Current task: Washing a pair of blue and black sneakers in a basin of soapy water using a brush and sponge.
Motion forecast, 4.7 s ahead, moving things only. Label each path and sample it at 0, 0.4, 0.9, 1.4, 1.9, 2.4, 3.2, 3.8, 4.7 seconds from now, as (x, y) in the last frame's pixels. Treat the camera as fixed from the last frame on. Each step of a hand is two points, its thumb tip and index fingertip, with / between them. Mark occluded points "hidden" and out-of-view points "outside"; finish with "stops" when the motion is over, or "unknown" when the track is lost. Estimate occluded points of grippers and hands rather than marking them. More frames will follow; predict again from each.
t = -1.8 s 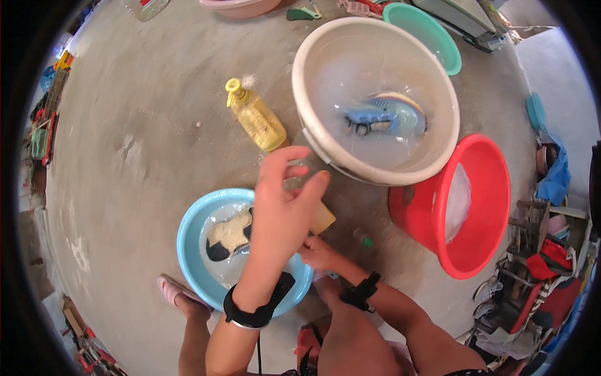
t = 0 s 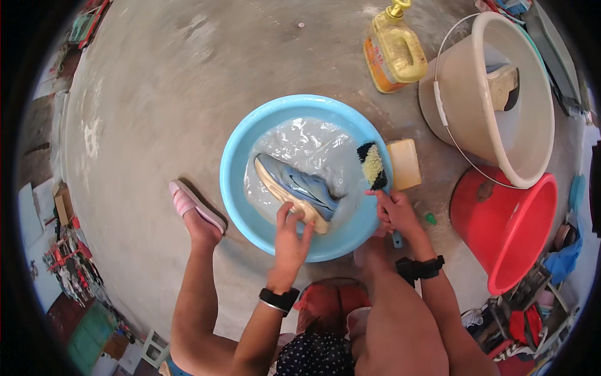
blue sneaker with black and cream sole: (296, 193) (286, 202) (295, 190) (313, 183) (320, 157) (296, 170) (313, 167) (293, 168) (311, 167)
blue-handled scrub brush: (377, 183) (345, 183) (350, 184) (347, 170) (366, 156) (365, 185) (355, 165) (409, 166) (424, 155)
left hand: (309, 228)/(304, 209) (306, 214)/(285, 216) (300, 208)/(290, 194) (310, 209)/(310, 200) (311, 200)/(307, 181) (291, 191)/(294, 174) (281, 189)/(300, 188) (284, 191)/(280, 198) (294, 193)/(287, 197)
right hand: (378, 191)/(367, 194) (352, 193)/(353, 198) (355, 197)/(361, 201) (345, 191)/(354, 183) (346, 211)/(362, 172) (350, 218)/(359, 183) (342, 211)/(351, 180) (404, 185)/(421, 163) (407, 180)/(425, 157)

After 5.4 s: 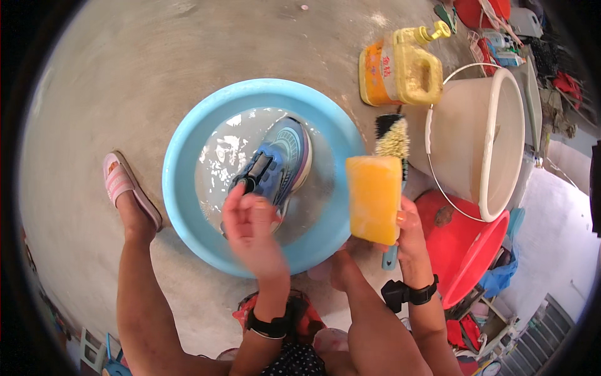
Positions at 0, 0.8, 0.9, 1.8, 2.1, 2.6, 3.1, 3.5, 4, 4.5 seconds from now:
blue-handled scrub brush: (396, 160) (269, 204) (252, 190) (273, 211) (295, 197) (302, 225) (304, 214) (314, 218) (378, 176) (426, 191)
yellow soap bar: (374, 198) (226, 183) (223, 186) (262, 186) (254, 192) (260, 187) (267, 189) (271, 191) (324, 202) (405, 197)
left hand: (259, 199)/(248, 185) (200, 190)/(231, 159) (200, 187)/(237, 159) (224, 182)/(260, 162) (225, 183)/(254, 160) (226, 182)/(249, 154) (237, 184)/(261, 158) (235, 184)/(259, 157) (292, 186)/(315, 163) (402, 210)/(392, 185)
right hand: (394, 209)/(374, 197) (316, 246)/(280, 211) (306, 230)/(269, 195) (329, 237)/(288, 213) (344, 227)/(317, 198) (352, 243)/(319, 219) (350, 243)/(317, 218) (361, 238)/(333, 212) (385, 193)/(371, 189) (397, 222)/(410, 207)

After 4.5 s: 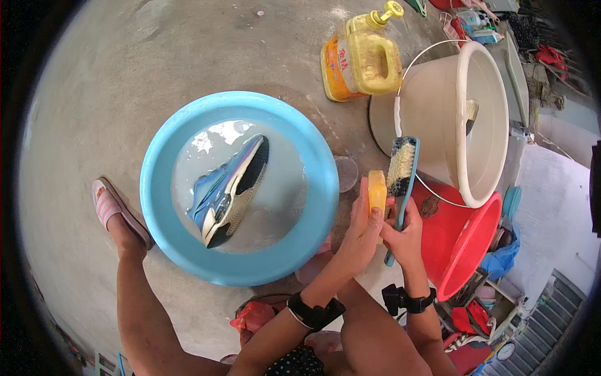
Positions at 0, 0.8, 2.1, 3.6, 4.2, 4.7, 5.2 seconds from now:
blue sneaker with black and cream sole: (229, 191) (229, 191) (229, 191) (276, 156) (320, 146) (313, 133) (290, 111)
blue-handled scrub brush: (402, 183) (379, 156) (372, 155) (347, 159) (392, 161) (391, 128) (565, 280)
yellow soap bar: (377, 193) (365, 179) (358, 162) stops
left hand: (375, 206)/(364, 180) (344, 191)/(343, 187) (231, 209)/(239, 203) (227, 214)/(228, 187) (240, 206)/(244, 179) (216, 193)/(226, 186) (173, 216)/(212, 189)
right hand: (373, 219)/(386, 201) (363, 189)/(382, 170) (370, 182)/(377, 168) (289, 243)/(320, 188) (310, 233)/(350, 173) (334, 198)/(367, 167) (553, 306)/(527, 293)

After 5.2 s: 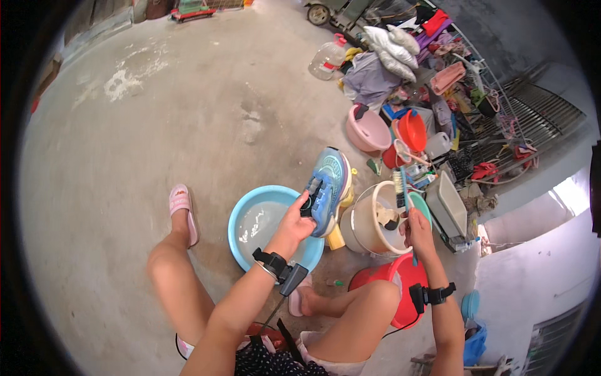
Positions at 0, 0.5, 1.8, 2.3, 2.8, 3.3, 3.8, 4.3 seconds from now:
blue sneaker with black and cream sole: (327, 191) (317, 208) (304, 233) (303, 227) (307, 227) (305, 227) (295, 219) (305, 219)
blue-handled scrub brush: (404, 199) (331, 229) (324, 217) (319, 231) (327, 233) (327, 227) (314, 235) (326, 218)
left hand: (307, 190)/(317, 190) (294, 203)/(303, 202) (285, 219)/(299, 218) (284, 219)/(297, 217) (288, 221)/(299, 221) (287, 220)/(299, 219) (281, 216)/(294, 213) (286, 208)/(300, 207)
right hand: (409, 208)/(401, 216) (340, 250)/(342, 231) (330, 246)/(330, 224) (331, 252)/(330, 231) (337, 251)/(337, 230) (335, 257)/(333, 235) (323, 265)/(321, 245) (327, 248)/(326, 226)

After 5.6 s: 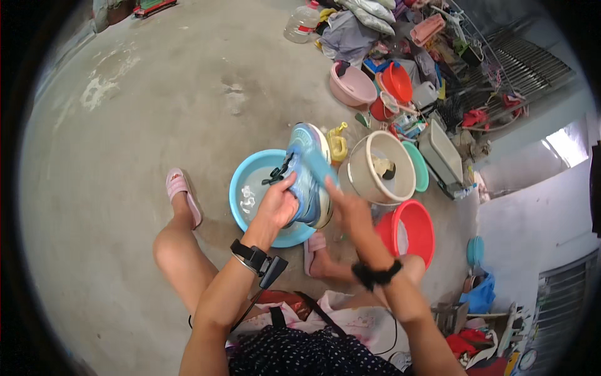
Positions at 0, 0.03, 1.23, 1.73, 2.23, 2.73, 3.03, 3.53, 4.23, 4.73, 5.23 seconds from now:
blue sneaker with black and cream sole: (308, 177) (302, 171) (289, 166) (293, 161) (280, 165) (288, 161) (288, 166) (305, 161) (293, 164) (293, 174) (292, 171)
blue-handled scrub brush: (321, 171) (317, 183) (327, 169) (315, 204) (321, 164) (321, 187) (326, 171) (312, 172) (308, 165) (328, 172) (315, 195)
left hand: (290, 165)/(305, 163) (290, 167)/(303, 163) (269, 160)/(284, 151) (270, 161)/(284, 151) (268, 161)/(288, 155) (282, 154)/(303, 152) (281, 158)/(299, 153) (282, 160)/(302, 156) (281, 160)/(299, 153) (270, 153)/(304, 153) (267, 153)/(311, 157)
right hand: (336, 205)/(329, 181) (332, 213)/(324, 189) (334, 202)/(331, 177) (326, 232)/(324, 211) (329, 198)/(325, 176) (329, 212)/(326, 192) (334, 203)/(330, 182) (325, 204)/(320, 183) (324, 194)/(317, 173) (339, 202)/(333, 179) (334, 225)/(320, 203)

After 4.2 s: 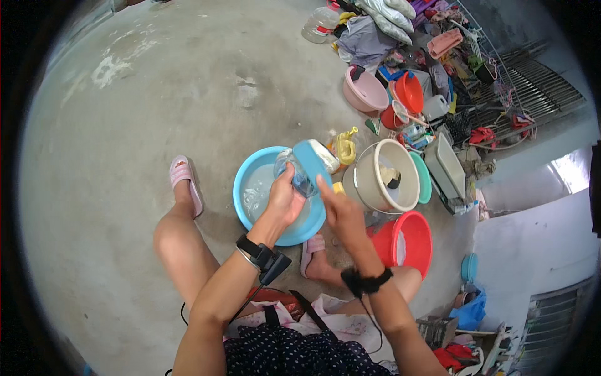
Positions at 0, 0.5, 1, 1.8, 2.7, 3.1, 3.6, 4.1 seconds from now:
blue sneaker with black and cream sole: (299, 164) (298, 175) (297, 172) (296, 171) (300, 163) (298, 163) (293, 167) (276, 164)
blue-handled scrub brush: (314, 167) (333, 176) (318, 197) (310, 179) (301, 168) (293, 162) (305, 169) (320, 187)
left hand: (287, 160)/(305, 155) (277, 152)/(311, 155) (275, 152)/(317, 160) (271, 148)/(313, 150) (264, 146)/(309, 143) (264, 146)/(304, 144) (269, 146)/(307, 145) (284, 149)/(304, 150)
right hand: (327, 197)/(322, 176) (341, 206)/(337, 184) (334, 229)/(323, 206) (326, 210)/(310, 186) (318, 197)/(301, 178) (310, 192)/(294, 172) (317, 193)/(307, 174) (327, 207)/(316, 190)

